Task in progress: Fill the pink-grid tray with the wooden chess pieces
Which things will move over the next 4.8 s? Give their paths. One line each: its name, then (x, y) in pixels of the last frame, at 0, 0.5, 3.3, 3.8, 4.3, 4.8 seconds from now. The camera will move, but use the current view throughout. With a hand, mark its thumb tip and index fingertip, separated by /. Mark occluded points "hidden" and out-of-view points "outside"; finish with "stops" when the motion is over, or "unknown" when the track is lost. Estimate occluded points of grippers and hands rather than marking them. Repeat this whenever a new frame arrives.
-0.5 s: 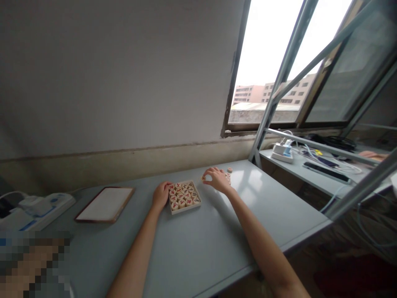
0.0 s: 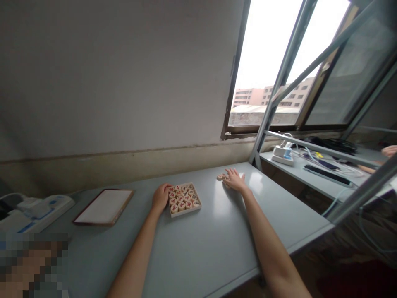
round wooden chess piece: (226, 181) (228, 183) (234, 186) stops

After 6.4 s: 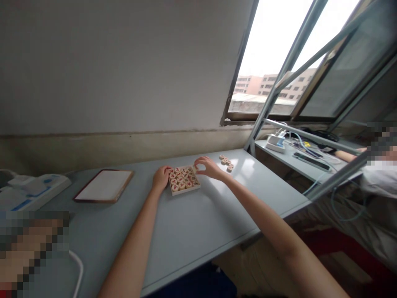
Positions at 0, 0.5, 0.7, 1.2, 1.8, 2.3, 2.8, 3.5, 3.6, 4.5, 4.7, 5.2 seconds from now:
round wooden chess piece: (196, 168) (225, 163) (225, 166) (225, 166) hidden hidden hidden hidden hidden hidden hidden hidden
round wooden chess piece: hidden hidden hidden (189, 181) (222, 168) (227, 170) stops
round wooden chess piece: hidden hidden hidden hidden hidden hidden (181, 166) (208, 159) (210, 159) (221, 159) (221, 159) hidden
round wooden chess piece: hidden hidden hidden hidden hidden hidden hidden hidden hidden (183, 172) (191, 163) (214, 158)
right hand: (198, 173)/(196, 167) (224, 166)/(222, 160) (206, 173)/(201, 166) (192, 186)/(186, 182) (221, 168)/(219, 167) (189, 169)/(182, 163) (184, 171)/(175, 168) (207, 161)/(204, 159) (209, 160)/(207, 160) (184, 176)/(177, 172) (192, 167)/(191, 165) (213, 159)/(209, 155)

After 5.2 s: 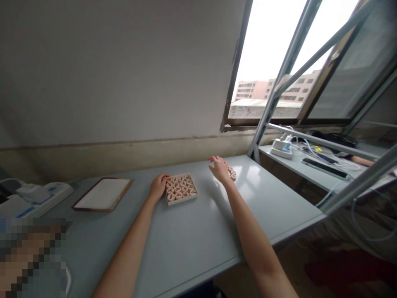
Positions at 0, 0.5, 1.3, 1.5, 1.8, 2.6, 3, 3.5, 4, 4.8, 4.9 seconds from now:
round wooden chess piece: (212, 165) (220, 169) hidden hidden hidden hidden hidden hidden hidden hidden hidden
round wooden chess piece: hidden (179, 182) (221, 171) (221, 171) hidden hidden hidden hidden hidden hidden hidden
round wooden chess piece: hidden hidden (179, 192) (179, 193) (189, 181) hidden hidden hidden hidden hidden hidden
round wooden chess piece: hidden hidden hidden hidden hidden (172, 175) (182, 173) (207, 160) (214, 167) hidden hidden
round wooden chess piece: hidden hidden hidden hidden hidden hidden hidden hidden (174, 182) (192, 170) (200, 170)
right hand: (211, 166)/(208, 162) (181, 184)/(177, 180) (185, 194)/(174, 192) (183, 197)/(174, 193) (189, 187)/(187, 182) (174, 180)/(168, 177) (182, 172)/(183, 170) (207, 166)/(202, 163) (174, 189)/(173, 182) (192, 170)/(190, 166) (200, 170)/(198, 168)

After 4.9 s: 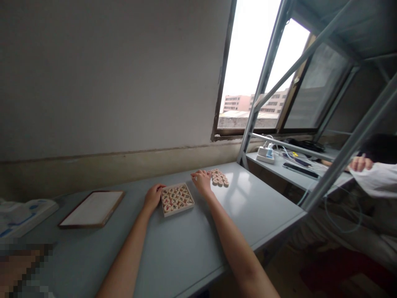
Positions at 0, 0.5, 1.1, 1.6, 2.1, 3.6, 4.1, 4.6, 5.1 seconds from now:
round wooden chess piece: (194, 178) (208, 179) hidden hidden hidden hidden hidden hidden hidden
round wooden chess piece: hidden hidden (168, 199) (198, 176) (210, 182) hidden hidden hidden hidden
round wooden chess piece: hidden hidden hidden hidden hidden (167, 207) (174, 199) (213, 179) hidden
left hand: (161, 188)/(165, 188) (158, 189)/(164, 188) (159, 189)/(164, 189) (159, 190)/(164, 190) (158, 190)/(164, 189) (159, 189)/(164, 190) (160, 189)/(165, 189) (164, 189)/(165, 186) (160, 190)/(156, 175)
right hand: (194, 178)/(192, 176) (193, 180)/(185, 176) (173, 204)/(164, 201) (198, 179)/(196, 175) (210, 179)/(208, 180) (168, 215)/(163, 208) (174, 204)/(171, 199) (213, 182)/(212, 180) (190, 184)/(187, 180)

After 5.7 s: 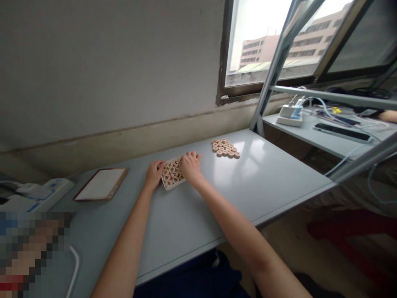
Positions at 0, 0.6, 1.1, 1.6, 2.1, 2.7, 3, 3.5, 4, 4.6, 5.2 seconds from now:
round wooden chess piece: hidden (182, 160) (180, 157) (189, 157) (192, 157) (194, 151) (198, 146) (204, 145) (204, 144) hidden hidden
round wooden chess piece: hidden hidden hidden hidden hidden hidden hidden hidden (178, 163) (182, 156) (207, 148)
left hand: (164, 163)/(166, 163) (163, 163)/(166, 163) (162, 164)/(166, 164) (162, 164)/(164, 164) (159, 164)/(159, 166) stops
right hand: (181, 161)/(183, 163) (181, 163)/(182, 160) (184, 159)/(179, 156) (192, 154)/(189, 155) (197, 159)/(190, 158) (194, 156)/(193, 155) (197, 151)/(197, 143) (205, 149)/(205, 144) (178, 165)/(178, 163) (183, 155)/(184, 153) (208, 149)/(205, 147)

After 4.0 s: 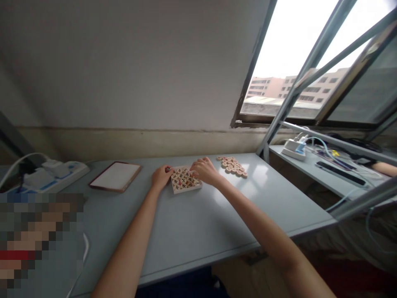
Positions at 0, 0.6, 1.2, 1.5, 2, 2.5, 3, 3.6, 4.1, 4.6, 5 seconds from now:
round wooden chess piece: (192, 171) (197, 165) (219, 162) hidden hidden hidden hidden hidden hidden hidden hidden
round wooden chess piece: hidden hidden hidden hidden (194, 177) (216, 165) (225, 165) (227, 170) (227, 167) hidden hidden
right hand: (193, 172)/(192, 171) (199, 164)/(199, 163) (220, 164)/(217, 161) (199, 168)/(196, 168) (195, 179)/(194, 176) (215, 162)/(215, 161) (220, 162)/(222, 162) (225, 161)/(224, 159) (226, 161)/(229, 158) (194, 183)/(192, 179) (197, 184)/(198, 181)

